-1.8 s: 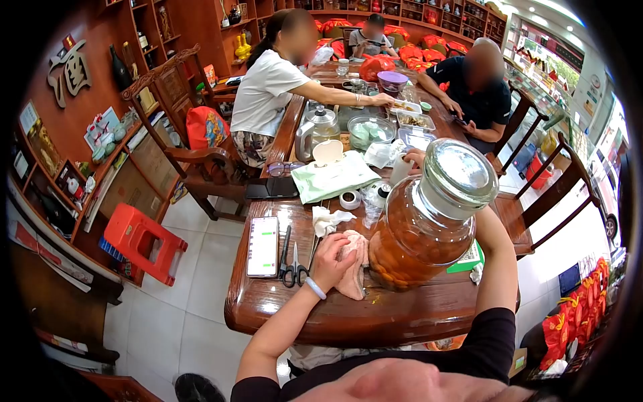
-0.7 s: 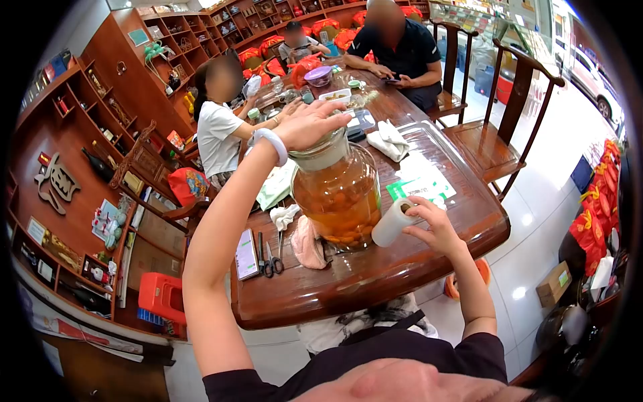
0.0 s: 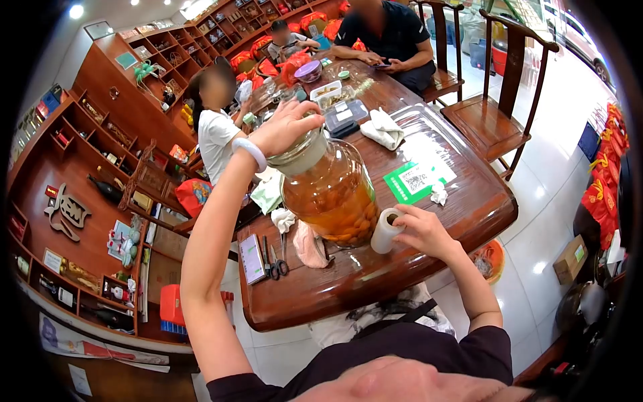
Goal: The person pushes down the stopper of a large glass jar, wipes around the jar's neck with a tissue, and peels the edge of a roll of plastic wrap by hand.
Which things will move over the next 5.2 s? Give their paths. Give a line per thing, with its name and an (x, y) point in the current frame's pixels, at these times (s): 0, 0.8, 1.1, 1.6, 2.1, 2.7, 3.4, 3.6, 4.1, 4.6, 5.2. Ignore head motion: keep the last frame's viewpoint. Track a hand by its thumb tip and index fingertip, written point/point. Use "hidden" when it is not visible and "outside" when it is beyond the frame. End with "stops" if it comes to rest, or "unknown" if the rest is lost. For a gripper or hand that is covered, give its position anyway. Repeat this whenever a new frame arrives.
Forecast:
roll of plastic wrap: (386, 230) (385, 236) (386, 242) (376, 243) (374, 249) (371, 249) (370, 249) (374, 247) (403, 213) stops
left hand: (317, 125)/(318, 117) (325, 121)/(320, 109) (320, 116)/(306, 100) (322, 132)/(316, 109) (318, 122)/(313, 107) (293, 110)/(298, 107) (315, 125)/(310, 111) (318, 127)/(311, 111) (271, 106)/(282, 102) (275, 119)/(284, 109) (293, 134)/(296, 115)
right hand: (398, 239)/(399, 224) (397, 243)/(398, 228) (396, 249)/(397, 235) (385, 251)/(384, 237) (382, 255)/(380, 242) (376, 256)/(375, 243) (377, 260)/(375, 246) (383, 256)/(382, 242) (405, 220)/(406, 209) (374, 168)/(366, 142) (281, 139)/(283, 115)

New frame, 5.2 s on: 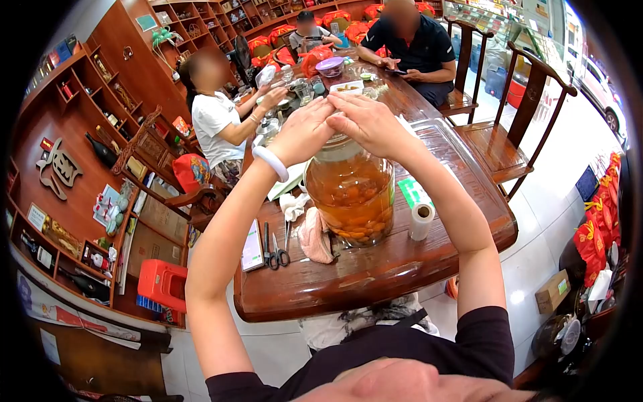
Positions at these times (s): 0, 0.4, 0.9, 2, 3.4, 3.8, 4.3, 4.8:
left hand: (339, 120)/(341, 102) (309, 113)/(300, 101) (344, 160)/(323, 132) (331, 156)/(322, 138) (337, 158)/(323, 139) (336, 161)/(323, 139) (337, 154)/(322, 139) (334, 154)/(323, 140)
right hand: (332, 122)/(332, 99) (350, 115)/(359, 89) (355, 125)/(356, 97) unknown

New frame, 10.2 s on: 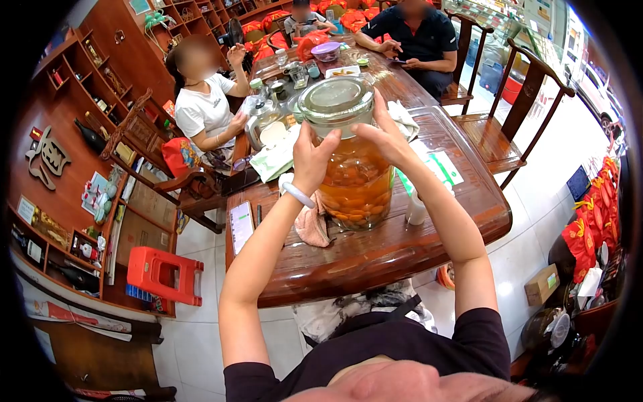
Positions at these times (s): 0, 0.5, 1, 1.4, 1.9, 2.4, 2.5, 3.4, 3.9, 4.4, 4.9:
crumpled white tissue: hidden hidden hidden (451, 191) (445, 188) (392, 135) (381, 128) (366, 121) (351, 128) (390, 128) (381, 130)
left hand: (336, 131)/(327, 121) (336, 131)/(327, 125) (335, 129)/(327, 119) (333, 131)/(326, 118) (331, 131)/(325, 118) (334, 132)/(326, 125) (335, 132)/(327, 123) (349, 140)/(296, 98) stops
right hand: (353, 127)/(374, 87) (362, 121)/(371, 88) (360, 138)/(376, 88) (469, 164)/(462, 166) (442, 188)/(444, 180) (396, 143)/(396, 126) (385, 133)/(386, 119) (364, 122)/(369, 123) (351, 133)/(356, 133) (401, 124)/(394, 116) (388, 131)/(379, 120)

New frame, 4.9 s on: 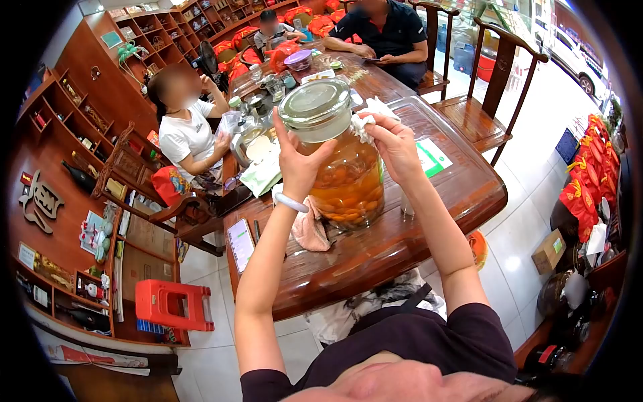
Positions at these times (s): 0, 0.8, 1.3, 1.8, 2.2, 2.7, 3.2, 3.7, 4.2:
crumpled white tissue: (362, 126) (352, 188) (364, 196) (365, 201) (368, 204) (361, 121) (345, 130) (348, 131) (358, 128)
left hand: (333, 142)/(275, 108) (342, 190)/(340, 178) (354, 205)/(356, 193) (345, 204)/(348, 197) (354, 197)/(358, 198) (321, 142)/(279, 110) (339, 136)/(294, 102) (338, 138)/(295, 104) (325, 85)/(309, 72)
right hand: (369, 126)/(359, 116) (361, 188)/(358, 174) (370, 191)/(366, 184) (373, 203)/(368, 194) (367, 208)/(367, 188) (358, 124)/(359, 113) (344, 129)/(347, 119) (344, 128)/(351, 124) (349, 115)/(350, 116)

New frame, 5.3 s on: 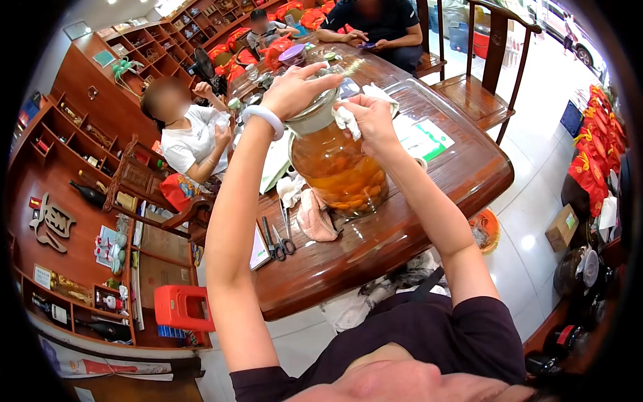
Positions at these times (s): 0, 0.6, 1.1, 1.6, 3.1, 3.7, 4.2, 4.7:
crumpled white tissue: (347, 121) (337, 130) (341, 126) (340, 126) (356, 116) (342, 122) (344, 121) (338, 121)
right hand: (337, 101)/(341, 107) (330, 108)/(334, 112) (334, 103)/(334, 108) (334, 105)/(336, 110) (353, 105)/(348, 103) (341, 111)/(341, 104) (344, 114)/(340, 108) (338, 110)/(339, 103)

